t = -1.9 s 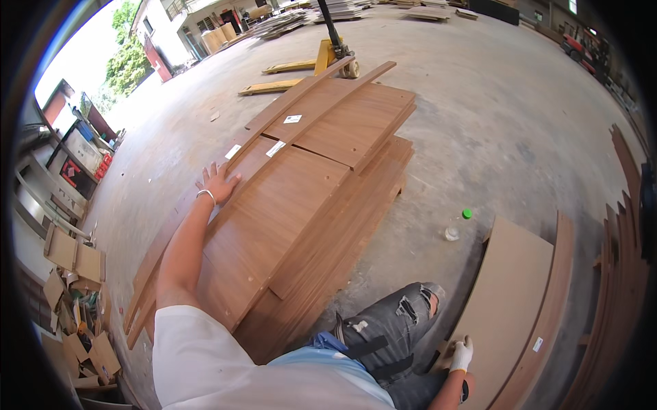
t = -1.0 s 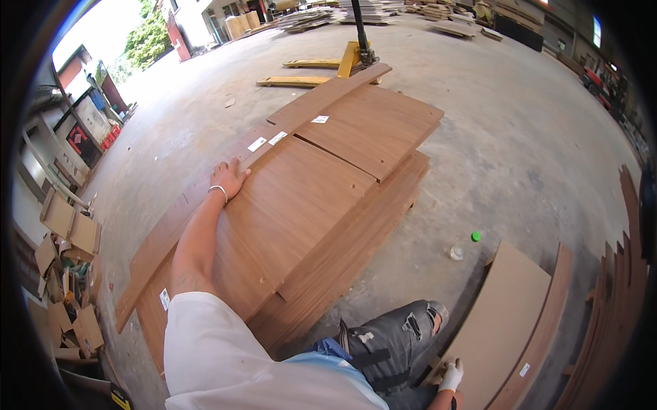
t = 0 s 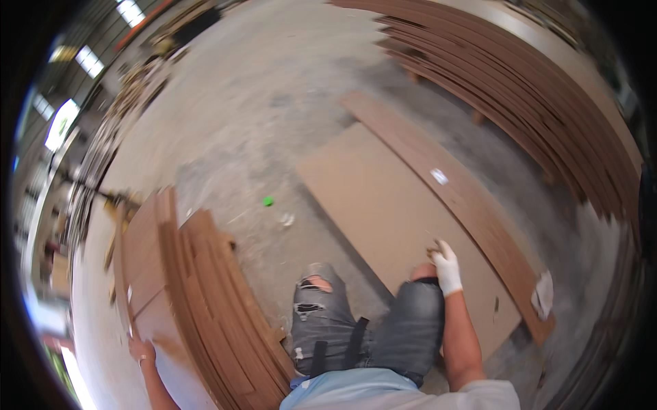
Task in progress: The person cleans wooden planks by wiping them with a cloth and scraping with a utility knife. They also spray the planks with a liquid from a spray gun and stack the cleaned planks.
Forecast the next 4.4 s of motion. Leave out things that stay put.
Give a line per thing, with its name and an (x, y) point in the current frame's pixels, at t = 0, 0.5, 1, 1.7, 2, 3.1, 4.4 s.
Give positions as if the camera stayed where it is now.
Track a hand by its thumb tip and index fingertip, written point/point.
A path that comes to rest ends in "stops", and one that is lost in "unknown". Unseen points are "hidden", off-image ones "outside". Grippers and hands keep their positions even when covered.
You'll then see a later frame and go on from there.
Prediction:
wide wooden plank with label and drilled holes: (454, 192) (454, 192) (454, 192) (454, 206) (453, 212) (422, 239) (411, 223)
off-white cloth rag: (542, 295) (542, 295) (533, 289) (504, 317) (486, 308) (465, 343) (474, 332)
small metal knife: (432, 249) (484, 300) (480, 307) (480, 307) (479, 303) (463, 356) (473, 295)
left hand: (146, 341)/(131, 331) (247, 205)/(255, 189) (362, 230)/(370, 220) (474, 220)/(482, 204) (474, 219)/(480, 204) (434, 252)/(449, 239) (469, 301)/(471, 301)
right hand: (435, 254)/(434, 240) (483, 305)/(493, 299) (517, 293)/(526, 289) (500, 338)/(505, 331) (476, 317)/(478, 318) (459, 351)/(460, 349) (464, 335)/(468, 329)

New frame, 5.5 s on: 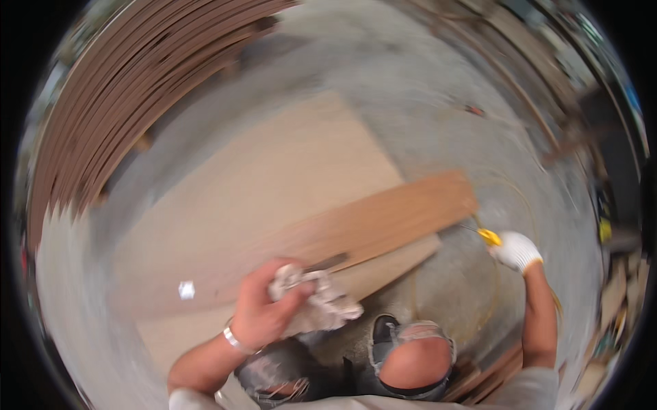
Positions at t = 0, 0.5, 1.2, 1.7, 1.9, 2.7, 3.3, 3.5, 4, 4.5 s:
off-white cloth rag: (316, 299) (269, 331) (174, 316) (179, 275) (178, 271) (180, 272) (184, 273) (184, 278) (192, 275) (246, 240)
small metal knife: (323, 264) (197, 310) (125, 299) (147, 277) (148, 271) (149, 273) (150, 274) (148, 273) (157, 268) (211, 206)
yellow spray gun with hose: (491, 238) (247, 277) (132, 282) (105, 260) (107, 295) (107, 291) (109, 294) (117, 261) (536, 211) (495, 260)
left hand: (310, 286)/(306, 273) (253, 316)/(252, 293) (157, 304)/(164, 289) (164, 276)/(163, 277) (167, 271)/(162, 271) (173, 270)/(167, 269) (172, 275)/(169, 275) (166, 278)/(164, 279) (166, 273)/(171, 269) (219, 223)/(220, 223)
right hand: (492, 249)/(501, 249) (272, 272)/(280, 257) (143, 286)/(151, 271) (117, 255)/(125, 246) (115, 295)/(121, 282) (113, 293)/(115, 281) (119, 291)/(124, 281) (138, 257)/(149, 244) (541, 222)/(544, 215) (495, 270)/(502, 255)

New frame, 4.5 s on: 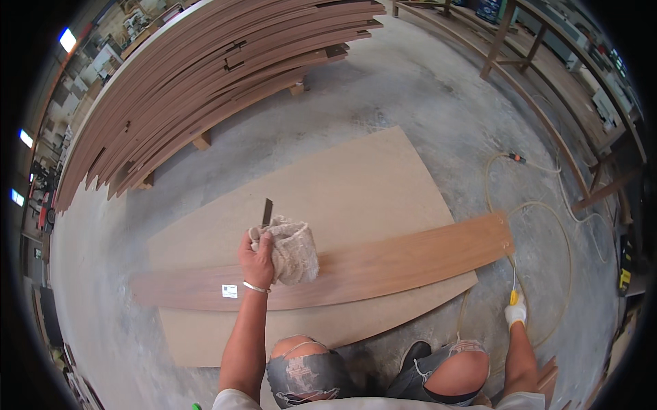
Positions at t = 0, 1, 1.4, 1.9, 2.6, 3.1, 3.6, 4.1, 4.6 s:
wide wooden plank with label and drilled holes: (275, 287) (275, 287) (279, 287) (264, 300) (269, 286) stops
off-white cloth rag: (291, 251) (367, 268) (433, 277) (423, 269) (393, 241) (368, 240) (304, 226) (298, 225) (296, 188)
small metal knife: (267, 216) (304, 210) (296, 182) (296, 182) (296, 182) (296, 182) (296, 182) hidden hidden
yellow spray gun with hose: (513, 297) hidden hidden (496, 310) stops
left hand: (268, 233)/(269, 232) (316, 214)/(315, 219) (284, 232)/(276, 227) (244, 286)/(240, 277) (343, 264)/(346, 249) (316, 224)/(307, 226) (281, 240)/(295, 219) (297, 241)/(304, 220) (278, 312)/(281, 299)
right hand: (512, 306)/(520, 292) (369, 270)/(361, 256) (436, 276)/(431, 262) (430, 268)/(427, 257) (415, 245)/(398, 229) (395, 229)/(387, 213) (366, 229)/(363, 198) (336, 270)/(317, 272) (311, 181)/(302, 175)

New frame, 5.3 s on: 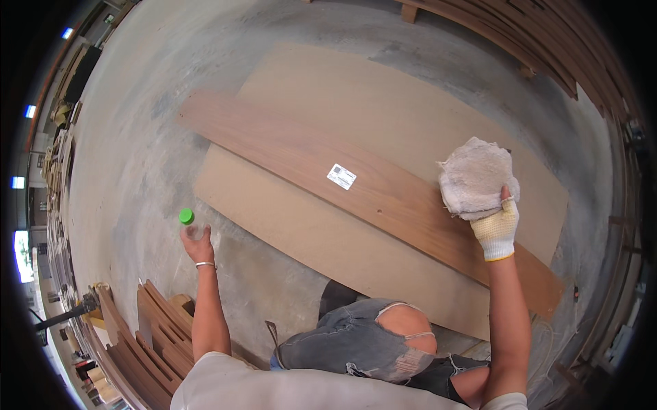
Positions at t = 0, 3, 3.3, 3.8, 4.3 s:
off-white cloth rag: (477, 179) (526, 250) (544, 303) (530, 268) (424, 166)
clear plastic bottle with green cap: (195, 228) (462, 143) stops
right hand: (507, 185)/(492, 170) (527, 265)/(536, 258) (524, 299)/(537, 290) (502, 277)/(516, 256) (421, 199)/(410, 174)

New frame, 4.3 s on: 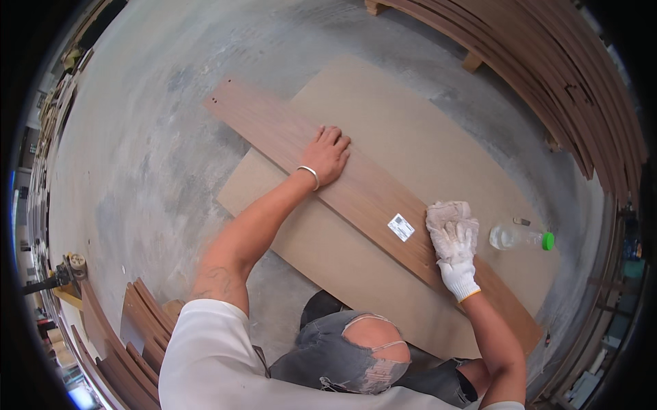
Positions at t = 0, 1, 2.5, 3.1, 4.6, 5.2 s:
off-white cloth rag: (452, 225) (316, 130) (214, 112) (251, 135) (469, 271) (479, 328)
left hand: (344, 149)/(345, 136) (291, 176)/(276, 153) (293, 176)/(279, 154) (303, 198)/(297, 179) (375, 280)/(404, 251) (421, 309)/(464, 278)
right hand: (440, 257)/(436, 231) (315, 159)/(308, 141) (217, 117)/(215, 105) (258, 158)/(251, 143) (454, 297)/(456, 273) (455, 349)/(473, 338)

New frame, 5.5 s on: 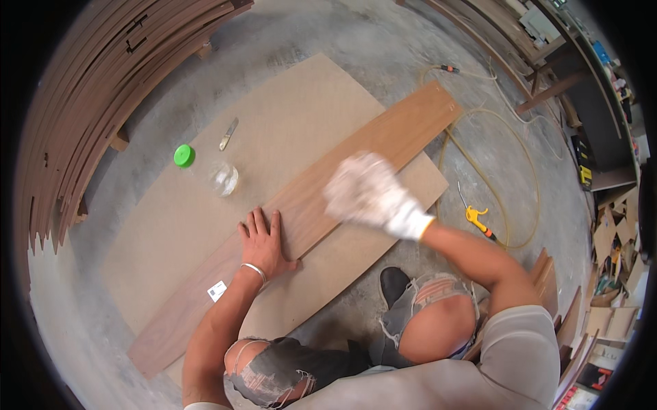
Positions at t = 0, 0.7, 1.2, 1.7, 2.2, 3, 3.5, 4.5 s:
wide wooden plank with label and drilled holes: (255, 249) (283, 253) (279, 253) (319, 225) stops
off-white cloth rag: (359, 188) (497, 113) (463, 160) (427, 173) (428, 167) (414, 146) (415, 144) (449, 107)
clear plastic bottle with green cap: (210, 171) (210, 171) (210, 171) (210, 171) (220, 170) (411, 114) (332, 125) (290, 131)
left hand: (296, 264)/(276, 212) (265, 275)/(262, 254) (256, 243)/(244, 251) (252, 228)/(254, 225) (226, 184)/(197, 173) (354, 107)/(369, 105) (320, 139)/(316, 113) (365, 210)/(345, 183)
right hand: (372, 197)/(363, 187) (492, 133)/(490, 127) (472, 174)/(467, 164) (449, 181)/(436, 171) (448, 175)/(433, 164) (429, 153)/(411, 143) (449, 152)/(426, 141) (445, 120)/(450, 112)

